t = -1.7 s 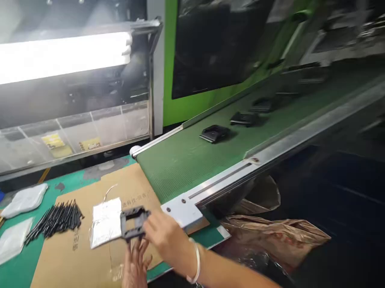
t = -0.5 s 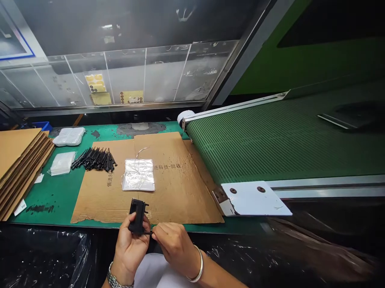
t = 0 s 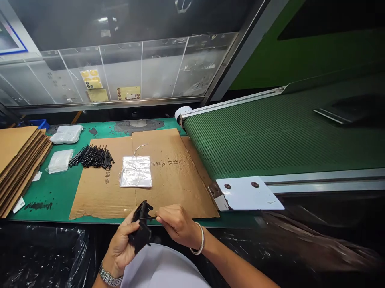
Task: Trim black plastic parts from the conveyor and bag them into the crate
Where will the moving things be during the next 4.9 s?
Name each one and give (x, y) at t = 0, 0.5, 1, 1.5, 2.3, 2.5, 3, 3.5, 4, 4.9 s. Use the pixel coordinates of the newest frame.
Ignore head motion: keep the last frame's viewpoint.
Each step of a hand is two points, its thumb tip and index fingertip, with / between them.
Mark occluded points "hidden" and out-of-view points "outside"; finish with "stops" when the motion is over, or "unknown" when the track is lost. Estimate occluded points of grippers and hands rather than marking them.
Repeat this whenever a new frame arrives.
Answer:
black plastic bracket: (141, 226) (144, 236) (147, 239) (152, 251) (151, 240) (153, 217) (144, 237) (145, 242) (145, 248) (139, 213)
thin black trimming stick: (153, 218) (158, 255) (159, 221) (155, 226) (152, 222) (151, 221) (149, 218) (156, 243) (154, 213) (179, 194)
left hand: (143, 224)/(143, 211) (147, 229)/(149, 215) (147, 226)/(146, 210) (145, 242)/(149, 225) (146, 232)/(148, 217) (138, 211)/(132, 195) (139, 216)/(137, 203) unknown
right hand: (158, 217)/(162, 226) (166, 242)/(169, 251) (161, 223)/(168, 235) (158, 227)/(166, 239) (162, 248)/(157, 237) (150, 236)/(156, 236) (155, 219)/(157, 227) (160, 246)/(163, 253) (160, 214)/(164, 227) (141, 243)/(137, 214)

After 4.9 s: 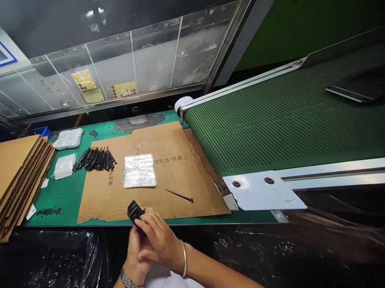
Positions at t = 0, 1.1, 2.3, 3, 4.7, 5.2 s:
black plastic bracket: (138, 221) (156, 192) (156, 192) (156, 192) (152, 211) (156, 210)
clear plastic bag: hidden (139, 169) (148, 201) (152, 203) (144, 203) (153, 207)
left hand: (142, 218)/(144, 219) (131, 184)/(129, 178) (137, 182)/(132, 172) (146, 201)/(144, 202) (139, 211)/(141, 205) unknown
right hand: (142, 253)/(137, 221) (133, 175)/(134, 178) (148, 190)/(157, 199) (153, 201)/(164, 209) (156, 212)/(155, 213) unknown

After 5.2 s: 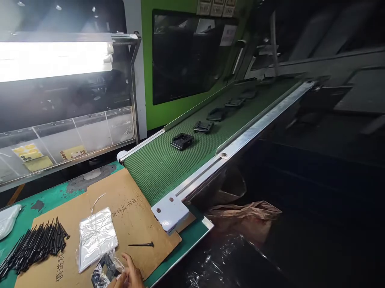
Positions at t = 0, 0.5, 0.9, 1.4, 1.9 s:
black plastic bracket: (112, 278) (113, 270) outside outside outside
clear plastic bag: (107, 274) (116, 270) outside outside outside

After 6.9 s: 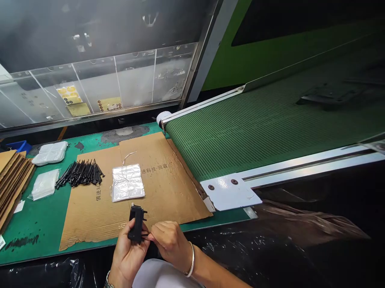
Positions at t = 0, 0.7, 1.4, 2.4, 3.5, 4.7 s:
black plastic bracket: (137, 223) (141, 244) (143, 251) (145, 264) (147, 264) (152, 267)
thin black trimming stick: (147, 233) (152, 226) (155, 233) (157, 245) (163, 250) (173, 258)
left hand: (136, 220)/(136, 219) (142, 237)/(140, 234) (143, 237)/(142, 218) (146, 251)/(142, 233) (143, 251)/(146, 240) (143, 254)/(145, 257)
right hand: (150, 232)/(155, 242) (151, 244)/(158, 248) (157, 238)/(162, 249) (161, 253)/(168, 263) (154, 253)/(160, 266) (158, 260)/(155, 261)

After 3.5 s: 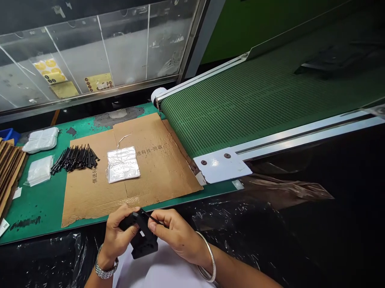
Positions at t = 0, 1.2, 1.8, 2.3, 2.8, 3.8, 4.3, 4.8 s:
black plastic bracket: (141, 233) (145, 235) (147, 243) (146, 244) (145, 240) (150, 238) (153, 240) (155, 243)
thin black trimming stick: (155, 220) (164, 226) (164, 225) (164, 224) (162, 230) (159, 244) (163, 256) (181, 242)
left hand: (138, 223)/(140, 213) (137, 225)/(139, 227) (141, 225)/(138, 237) (134, 230)/(143, 223) (143, 242)/(147, 230) (152, 227)/(153, 228) (157, 234)/(158, 233) (157, 237)/(157, 224)
right hand: (146, 223)/(153, 234) (151, 229)/(149, 229) (150, 234)/(151, 238) (150, 234)/(151, 237) (152, 239)/(153, 242) (156, 226)/(149, 226) (160, 235)/(154, 233) (165, 241)/(160, 229)

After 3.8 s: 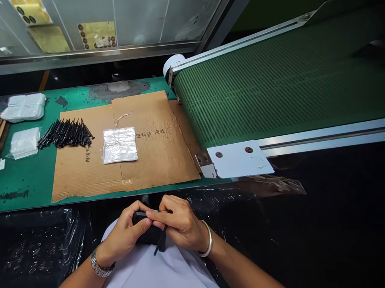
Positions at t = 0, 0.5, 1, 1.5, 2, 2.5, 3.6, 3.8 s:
black plastic bracket: (149, 229) (151, 232) (155, 236) (144, 197) (128, 194) (131, 208) (119, 211) (120, 207)
thin black trimming stick: (161, 240) (164, 253) (188, 242) (174, 228) (153, 214) (140, 218) (165, 165) (164, 166)
left hand: (152, 218)/(152, 217) (157, 225)/(156, 223) (156, 229)/(156, 214) (124, 188)/(136, 184) (131, 194)/(129, 191) (132, 202)/(130, 203) (126, 211)/(131, 214) (127, 208)/(132, 212)
right hand: (157, 219)/(148, 216) (161, 228)/(153, 224) (169, 240)/(161, 221) (163, 202)/(162, 206) (155, 231)/(145, 217) (143, 220)/(149, 225) (168, 169)/(165, 168) (156, 168)/(152, 167)

